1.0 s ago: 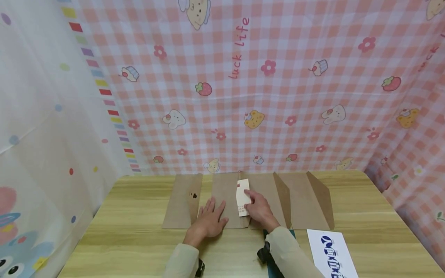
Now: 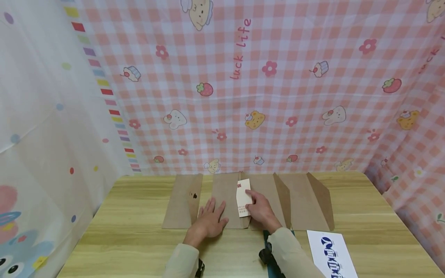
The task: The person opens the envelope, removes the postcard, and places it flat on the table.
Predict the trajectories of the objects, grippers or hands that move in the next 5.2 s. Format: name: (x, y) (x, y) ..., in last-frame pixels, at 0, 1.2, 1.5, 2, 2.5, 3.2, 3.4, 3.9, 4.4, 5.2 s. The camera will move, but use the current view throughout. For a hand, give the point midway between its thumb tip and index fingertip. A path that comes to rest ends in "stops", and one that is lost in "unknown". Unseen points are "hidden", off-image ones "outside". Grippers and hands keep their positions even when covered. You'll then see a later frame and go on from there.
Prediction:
cream postcard with red text: (243, 198) (245, 196) (246, 196) (247, 198) (247, 199) (248, 198) (248, 198) (251, 198) (253, 197) (257, 198)
right hand: (244, 195) (248, 192) (249, 192) (251, 193) (251, 193) (253, 193) (254, 193) (256, 192) (258, 190) (262, 191)

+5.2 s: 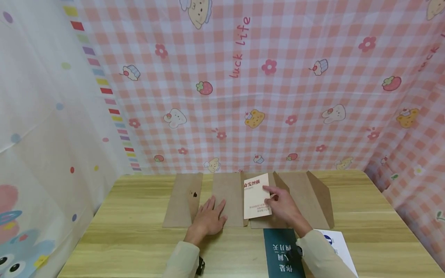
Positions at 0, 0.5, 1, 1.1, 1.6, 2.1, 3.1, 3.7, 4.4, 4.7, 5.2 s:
cream postcard with red text: (257, 196) (258, 198) (256, 203) (256, 204) (255, 211) (254, 224) (250, 239) (246, 246) (243, 250) (244, 252) (243, 254)
right hand: (262, 190) (263, 192) (261, 197) (261, 198) (259, 205) (257, 216) (253, 232) (250, 239) (249, 242) stops

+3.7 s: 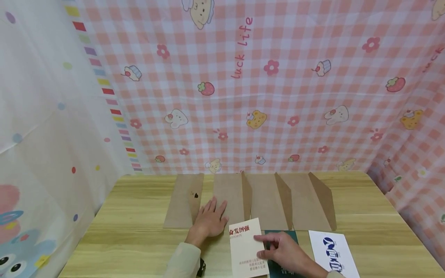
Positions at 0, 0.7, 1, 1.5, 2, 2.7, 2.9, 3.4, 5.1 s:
cream postcard with red text: (248, 248) (245, 252) (245, 254) stops

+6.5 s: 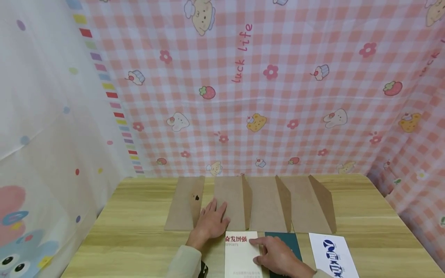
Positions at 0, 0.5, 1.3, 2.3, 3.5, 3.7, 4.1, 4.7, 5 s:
left hand: (226, 206) (223, 202) (206, 196) (185, 199) (184, 204) stops
right hand: (249, 247) (246, 239) (229, 228) (216, 215) (196, 209) (192, 209) stops

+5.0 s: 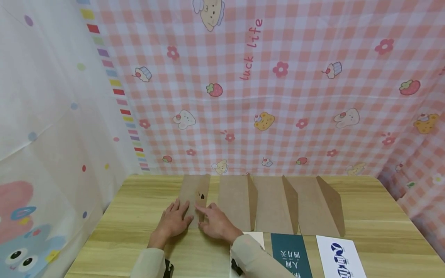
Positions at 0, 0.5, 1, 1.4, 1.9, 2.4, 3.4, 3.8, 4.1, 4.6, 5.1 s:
right hand: (197, 211) (198, 211) (200, 210) (204, 209) (208, 207) (211, 204) (212, 206) (211, 198) stops

